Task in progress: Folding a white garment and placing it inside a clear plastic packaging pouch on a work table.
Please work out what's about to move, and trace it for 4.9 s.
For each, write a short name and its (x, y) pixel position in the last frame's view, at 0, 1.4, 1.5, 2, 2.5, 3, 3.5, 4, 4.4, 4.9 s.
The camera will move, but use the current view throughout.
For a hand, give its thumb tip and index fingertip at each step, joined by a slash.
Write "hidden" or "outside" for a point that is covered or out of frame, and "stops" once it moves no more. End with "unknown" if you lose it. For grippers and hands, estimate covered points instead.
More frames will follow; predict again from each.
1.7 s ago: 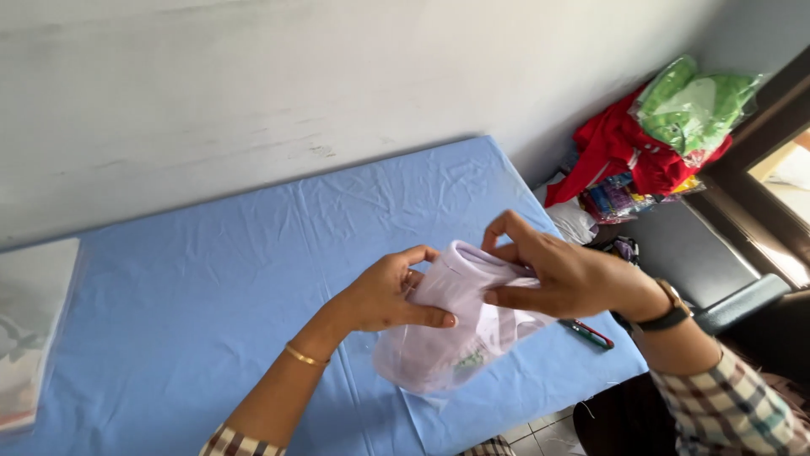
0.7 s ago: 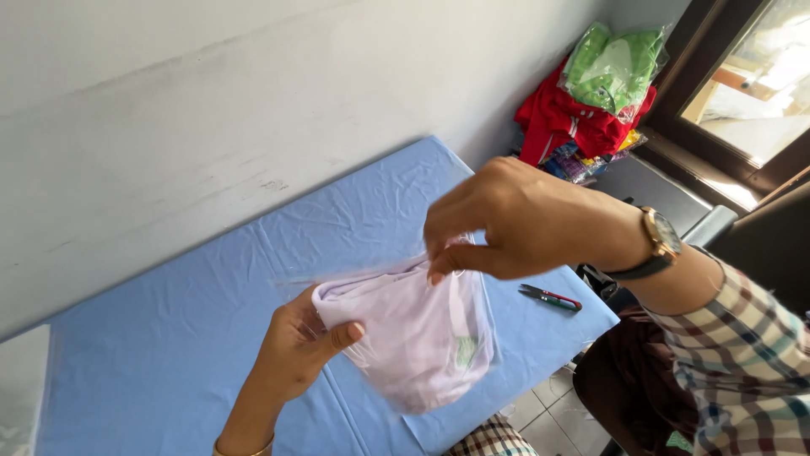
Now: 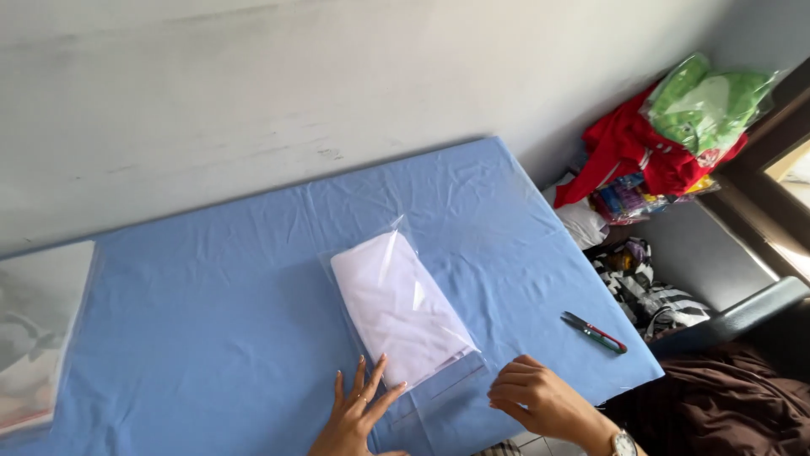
folded white garment in clear plastic pouch: (402, 308) (404, 283) stops
left hand: (411, 450)/(406, 382) (437, 338)/(440, 319) (441, 335)/(443, 314) (441, 332)/(449, 306) (442, 338)/(450, 310) (451, 337)/(452, 304) (458, 376)/(456, 337) (443, 363)/(447, 324) (438, 362)/(454, 334) (437, 364)/(452, 333)
right hand: (487, 403)/(491, 401) (468, 377)/(450, 372) (453, 365)/(445, 340) (448, 306)/(450, 293) (448, 299)/(443, 296) (452, 308)/(448, 307) (531, 448)/outside (457, 384)/(448, 374) (455, 388)/(450, 376) (460, 397)/(444, 373)

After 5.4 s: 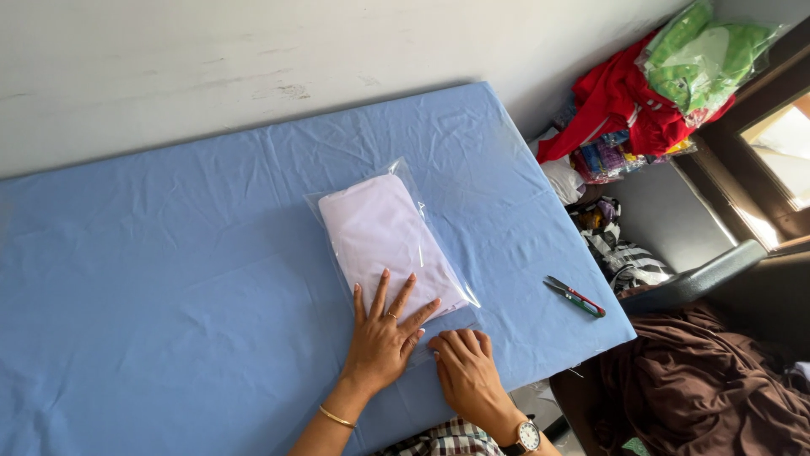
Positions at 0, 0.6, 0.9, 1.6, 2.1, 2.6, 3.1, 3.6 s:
folded white garment in clear plastic pouch: (389, 251) (389, 251) (389, 251) (389, 251) (389, 251) (389, 251) (388, 272) (388, 271)
left hand: (422, 329)/(439, 299) (422, 329)/(439, 299) (425, 328)/(439, 299) (421, 330)/(439, 299) (400, 384)/(408, 344) (369, 380)/(374, 372) (342, 382)/(347, 375) (334, 352)/(339, 353)
right hand: (440, 354)/(430, 346) (441, 358)/(433, 353) (433, 347)/(432, 351) (489, 405)/(464, 391) unknown

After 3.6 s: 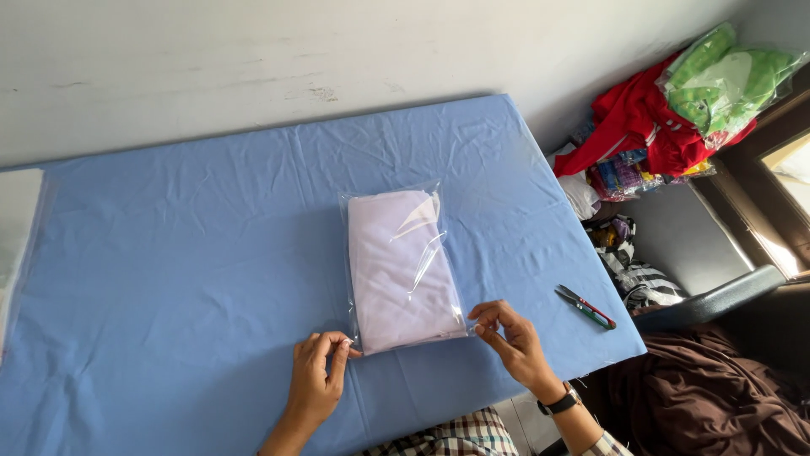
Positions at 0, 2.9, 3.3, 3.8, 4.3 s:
folded white garment in clear plastic pouch: (404, 270) (369, 338) stops
right hand: (478, 325)/(477, 330) (374, 301)/(380, 259) (381, 300)/(384, 259) stops

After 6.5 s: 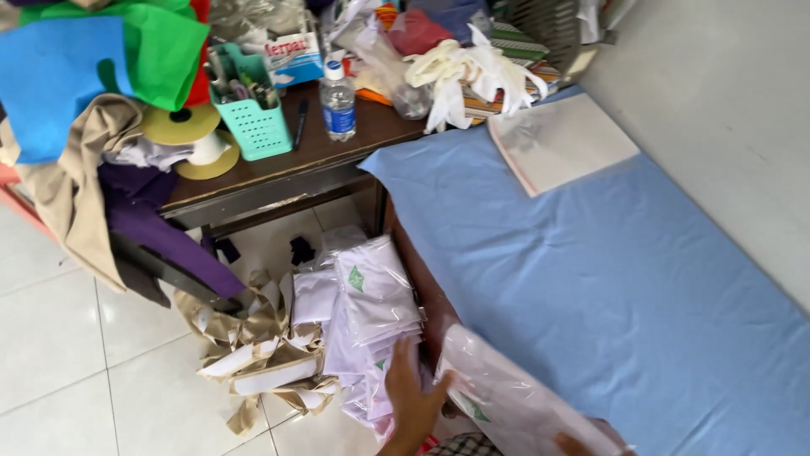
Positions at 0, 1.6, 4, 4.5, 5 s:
folded white garment in clear plastic pouch: (519, 403) (370, 299) hidden hidden hidden
left hand: (451, 371)/(409, 337) (406, 301)/(389, 262) unknown
right hand: (541, 437)/(562, 417) (554, 369)/(549, 367) unknown

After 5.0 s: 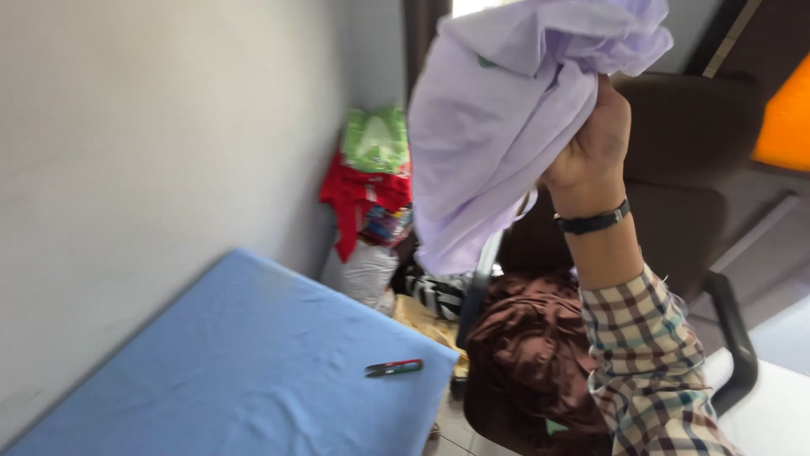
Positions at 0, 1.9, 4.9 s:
loose white garment with green emblem: (506, 114) outside hidden
right hand: (595, 54)/(566, 34) (326, 354)/(327, 349) unknown

